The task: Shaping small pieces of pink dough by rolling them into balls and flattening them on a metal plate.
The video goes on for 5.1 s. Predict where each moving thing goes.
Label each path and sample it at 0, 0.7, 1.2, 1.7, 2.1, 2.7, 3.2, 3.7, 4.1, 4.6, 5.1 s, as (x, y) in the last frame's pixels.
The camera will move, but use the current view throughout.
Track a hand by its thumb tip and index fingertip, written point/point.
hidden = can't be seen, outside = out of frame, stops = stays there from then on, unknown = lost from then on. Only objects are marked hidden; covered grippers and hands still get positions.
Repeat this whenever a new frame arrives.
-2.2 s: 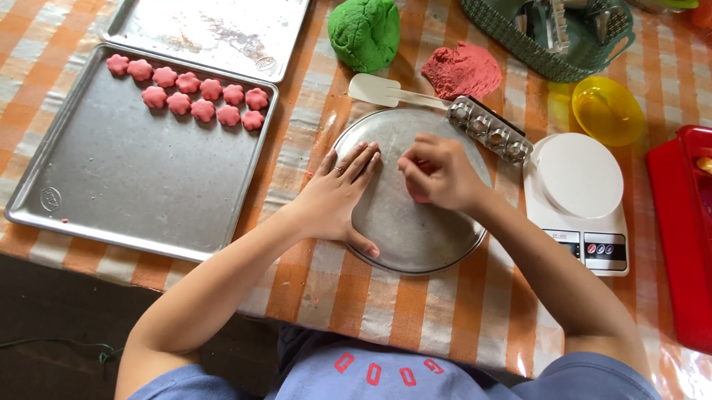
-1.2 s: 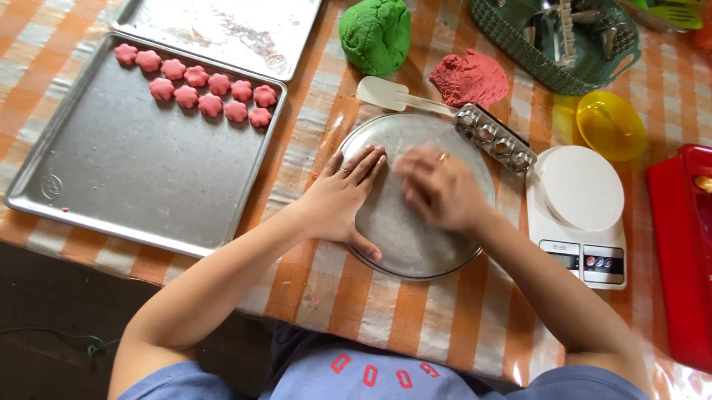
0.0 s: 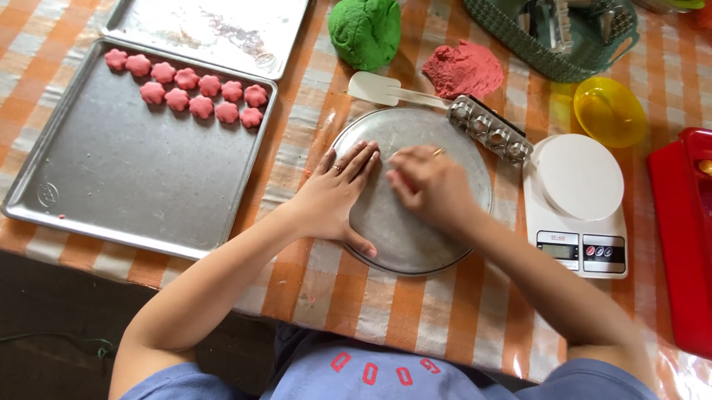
small pink dough ball: (411, 183) (404, 191) (397, 204) (406, 192) (406, 169) (412, 183) (404, 199) (398, 196) (426, 162) (413, 196) (403, 205)
right hand: (391, 179)/(394, 163) (403, 199)/(393, 184) (369, 208)/(370, 196) (393, 211)/(391, 175) (389, 181)/(387, 159) (386, 181)/(384, 170) (381, 204)/(388, 201) (375, 199)/(384, 195) (444, 115)/(412, 124) (413, 180)/(406, 171) (375, 212)/(372, 197)

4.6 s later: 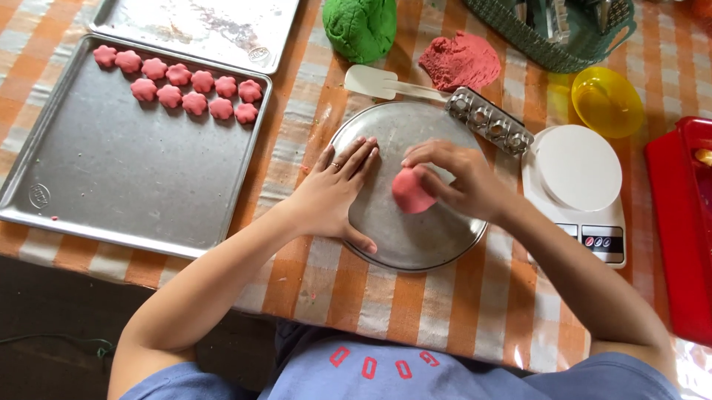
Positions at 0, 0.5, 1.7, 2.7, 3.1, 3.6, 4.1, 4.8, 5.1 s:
small pink dough ball: (413, 190) (402, 199) (402, 197) (406, 169) (431, 181) (413, 209) (384, 178) (446, 192) (430, 184)
left hand: (376, 260)/(375, 153) (375, 259)/(375, 155) (376, 259)/(378, 154) (378, 260)/(375, 153) (377, 257)/(377, 150) (374, 257)/(375, 153) (375, 256)/(371, 161) (454, 262)/(466, 163) (497, 207)/(490, 127)
right hand: (412, 174)/(405, 165) (374, 207)/(371, 191) (393, 229)/(389, 226) (382, 137)/(379, 134) (445, 197)/(423, 181) (393, 241)/(386, 234) (359, 179)/(349, 150) (454, 194)/(460, 160) (446, 203)/(454, 167)

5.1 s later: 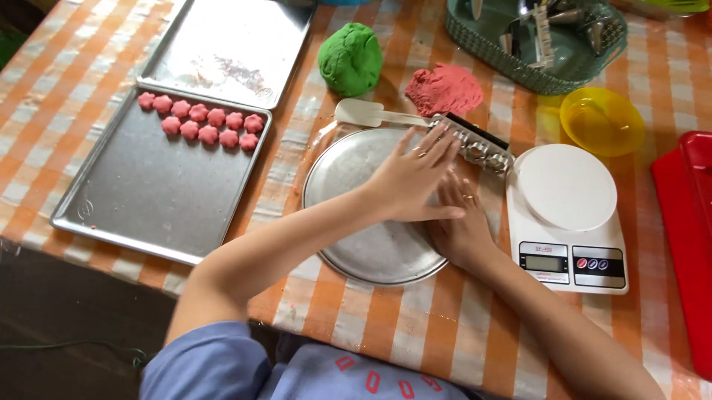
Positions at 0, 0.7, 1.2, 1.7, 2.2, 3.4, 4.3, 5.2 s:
small pink dough ball: (391, 196) (374, 184) (395, 190) (372, 195) (346, 201) (396, 199) hidden hidden
left hand: (464, 221)/(458, 145) (396, 160)/(404, 133) (418, 159)/(416, 121) (433, 234)/(442, 179) (353, 202)/(339, 138) (419, 180)/(433, 138) (417, 214)/(399, 204) (412, 197)/(395, 203)

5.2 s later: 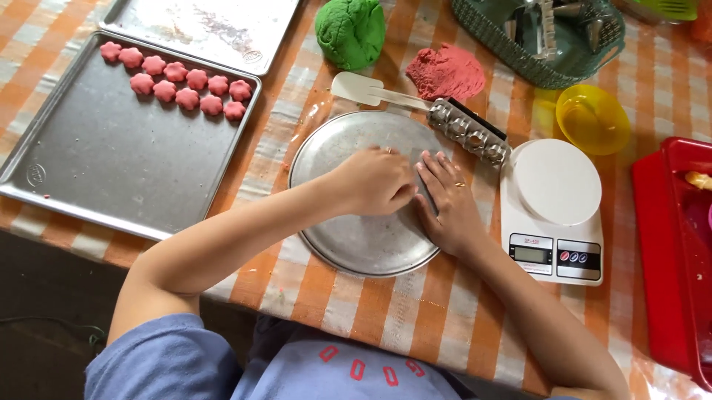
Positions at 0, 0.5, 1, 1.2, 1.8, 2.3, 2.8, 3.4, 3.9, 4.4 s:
small pink dough ball: hidden hidden (364, 221) (362, 215) (355, 196) (349, 181) (389, 172) (382, 194) (375, 214) (367, 184)
left hand: (410, 185)/(392, 190) (411, 200)/(405, 203) (396, 235)/(395, 215) (426, 194)/(423, 183) (409, 214)/(401, 209) (342, 164)/(364, 154) (417, 174)/(418, 180) (448, 192)/(438, 137) (388, 223)/(414, 186) (386, 172)/(400, 147)

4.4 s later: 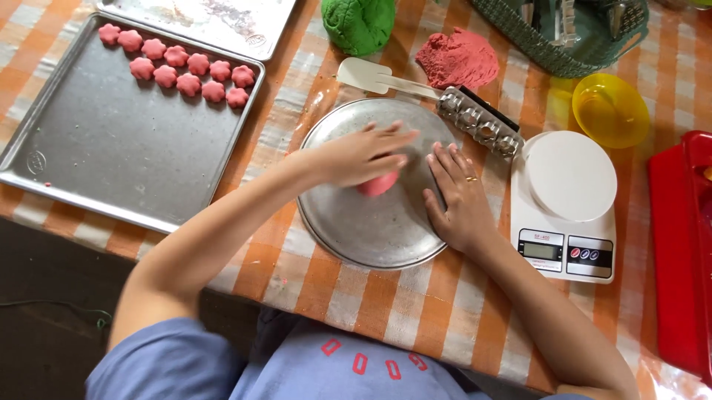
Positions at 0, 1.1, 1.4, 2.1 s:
small pink dough ball: (376, 176) (378, 226) hidden hidden
left hand: (396, 163)/(410, 137) (403, 237)/(413, 200) (443, 179)/(447, 153) (417, 220)/(419, 194)

